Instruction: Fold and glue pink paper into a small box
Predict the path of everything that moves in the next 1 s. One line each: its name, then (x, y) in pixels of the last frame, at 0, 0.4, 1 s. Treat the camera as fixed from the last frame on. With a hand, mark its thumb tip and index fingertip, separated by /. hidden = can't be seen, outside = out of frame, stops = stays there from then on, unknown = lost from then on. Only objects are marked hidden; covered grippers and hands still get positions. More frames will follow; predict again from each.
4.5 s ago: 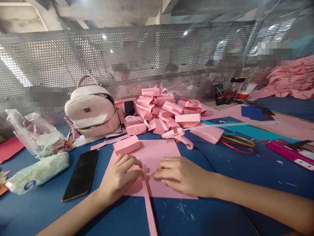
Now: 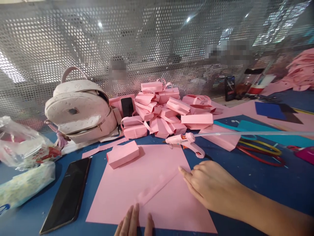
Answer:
narrow pink paper strip: (158, 187) (155, 189) (149, 201)
right hand: (191, 178)/(180, 171) (190, 176)/(187, 178) (157, 194)/(160, 195)

